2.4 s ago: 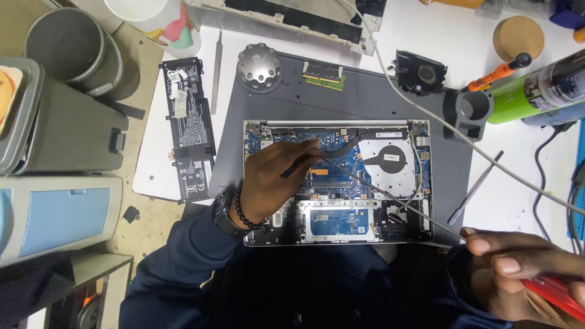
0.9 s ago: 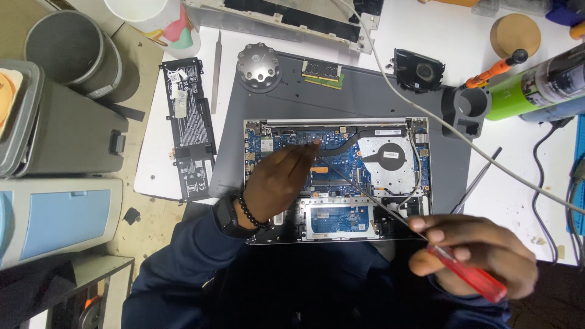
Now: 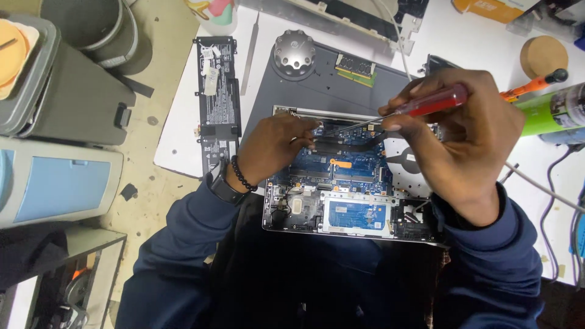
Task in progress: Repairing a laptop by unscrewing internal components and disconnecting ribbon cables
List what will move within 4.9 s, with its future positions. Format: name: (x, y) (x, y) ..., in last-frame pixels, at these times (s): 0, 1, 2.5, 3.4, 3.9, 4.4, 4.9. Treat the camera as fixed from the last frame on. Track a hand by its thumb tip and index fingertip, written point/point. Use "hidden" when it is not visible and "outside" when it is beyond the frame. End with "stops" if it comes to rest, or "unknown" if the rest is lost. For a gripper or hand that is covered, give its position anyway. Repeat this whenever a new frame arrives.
long red-handled screwdriver: (388, 116) (393, 122) (391, 134) (398, 134) (403, 135) (405, 138) (410, 138)
left hand: (311, 140)/(318, 127) (311, 151)/(318, 138) (312, 159)/(319, 143) (307, 155)/(312, 140) (312, 155)/(313, 139) (312, 154)/(314, 139) (309, 149)/(313, 136)
right hand: (385, 109)/(424, 94) (387, 114)/(425, 99) (423, 128)/(417, 111) (430, 125)/(432, 112) (446, 133)/(444, 118) (438, 125)/(442, 118) (441, 129)/(447, 121)

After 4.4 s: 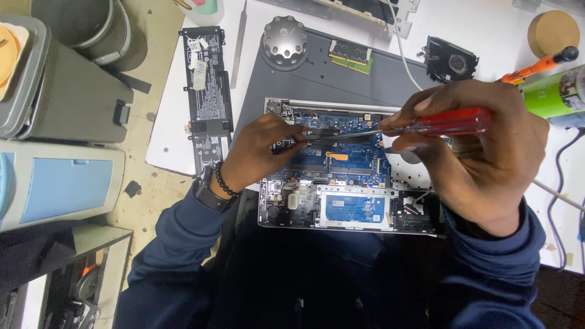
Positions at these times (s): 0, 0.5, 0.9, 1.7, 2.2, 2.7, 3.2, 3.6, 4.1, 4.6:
long red-handled screwdriver: (398, 130) (402, 131) (405, 131) (437, 121) (438, 119) (439, 110) (421, 103) (411, 106) (399, 116) (399, 112)
left hand: (306, 148)/(307, 132) (303, 143)/(306, 129) (305, 145)/(306, 129) (303, 139)/(302, 125) (302, 139)/(302, 122) (300, 137)/(298, 121) (311, 146)/(309, 132) (312, 145)/(309, 130) (312, 145)/(312, 133) (312, 148)/(314, 137)
right hand: (432, 114)/(436, 108) (435, 120)/(442, 110) (442, 120)/(449, 110) (447, 114)/(494, 98) (449, 112)/(496, 97) (452, 102)/(504, 83) (430, 80)/(478, 76) (415, 88)/(454, 79) (385, 115)/(437, 92) (383, 110)/(430, 88)

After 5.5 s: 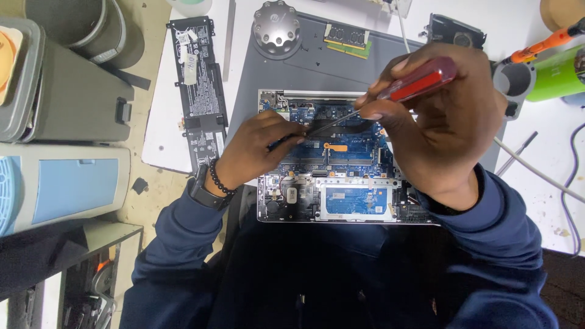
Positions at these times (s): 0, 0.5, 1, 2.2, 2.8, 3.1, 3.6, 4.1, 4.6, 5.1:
long red-handled screwdriver: (378, 99) (360, 131) (330, 130) (342, 117) (339, 81) (308, 100) (346, 83) (336, 111) (335, 92) (368, 111)
left hand: (302, 140)/(307, 131) (299, 141)/(305, 128) (294, 141)/(300, 128) (322, 123)/(323, 148) (320, 115)/(336, 117) (304, 110)/(310, 126) (322, 107)/(325, 126) (328, 122)/(348, 133) (340, 116)/(341, 121) (307, 116)/(314, 89)
right hand: (362, 96)/(406, 71) (368, 127)/(374, 95) (386, 111)/(337, 93) (321, 147)/(353, 104) (330, 72)/(363, 66) (316, 70)/(327, 64) (306, 71)/(375, 85) (357, 98)/(343, 86) (332, 91)/(339, 69) (361, 124)/(376, 98)

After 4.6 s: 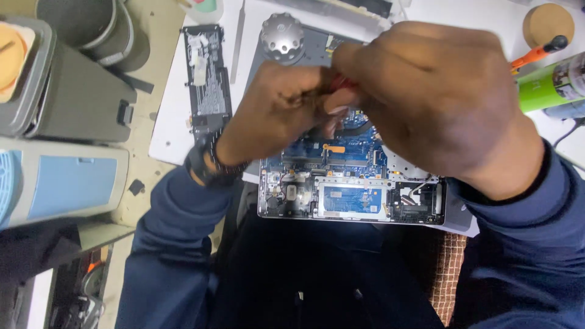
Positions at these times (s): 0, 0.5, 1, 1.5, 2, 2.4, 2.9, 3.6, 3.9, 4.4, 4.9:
long red-handled screwdriver: (338, 87) (366, 106) (435, 261) (453, 263) (448, 211) (438, 202) (431, 208) stops
left hand: (343, 107)/(343, 115) (311, 115)/(317, 91) (302, 140)/(294, 146) (305, 137)/(302, 139) (311, 138)/(330, 126) (330, 139)/(334, 122) (332, 141)/(332, 125) (325, 174)/(330, 166) (310, 159)/(324, 146) (316, 151)/(324, 142) (322, 149)/(330, 141)
right hand: (337, 84)/(342, 67) (360, 118)/(373, 94) (463, 278)/(468, 223) (480, 273)/(486, 230) (461, 178)/(456, 152) (443, 177)/(450, 148) (435, 182)/(445, 153) (441, 182)/(451, 152) stops

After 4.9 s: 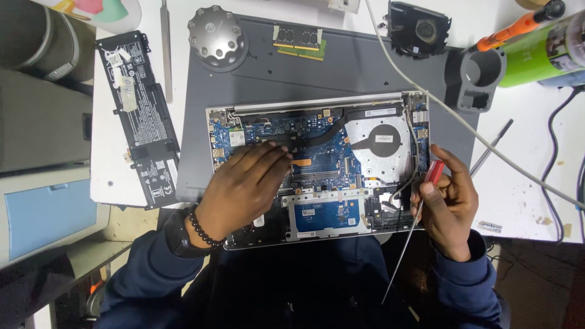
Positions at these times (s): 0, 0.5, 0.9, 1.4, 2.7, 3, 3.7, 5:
long red-handled screwdriver: (419, 212) (416, 214) (421, 234) (434, 250) (443, 253) (435, 251) (464, 262) (436, 241)
left hand: (283, 169)/(291, 158) (287, 166)/(290, 155) (312, 184)/(317, 167) (356, 121)/(362, 112) unknown
right hand: (426, 184)/(436, 149) (422, 185)/(430, 155) (399, 194)/(402, 173) (397, 205)/(398, 185) (407, 206)/(405, 185) (401, 204)/(399, 186) (552, 238)/(537, 219) (446, 191)/(451, 167)

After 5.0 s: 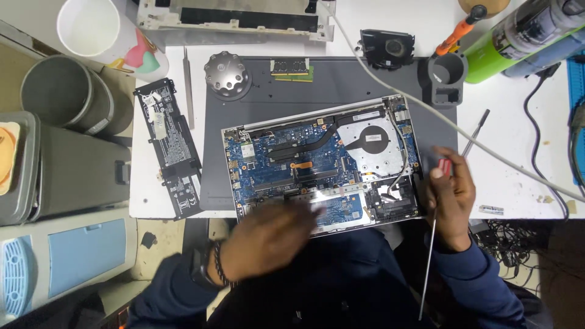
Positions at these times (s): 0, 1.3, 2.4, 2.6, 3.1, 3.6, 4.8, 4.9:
left hand: (306, 229)/(319, 213) (299, 171)/(298, 134) (285, 160)/(281, 155) (283, 162)/(276, 154) (311, 136)/(305, 144) (327, 128)/(323, 129) (322, 175)/(308, 152) (322, 179)/(311, 150)
right hand: (434, 171)/(435, 151) (430, 179)/(434, 160) stops

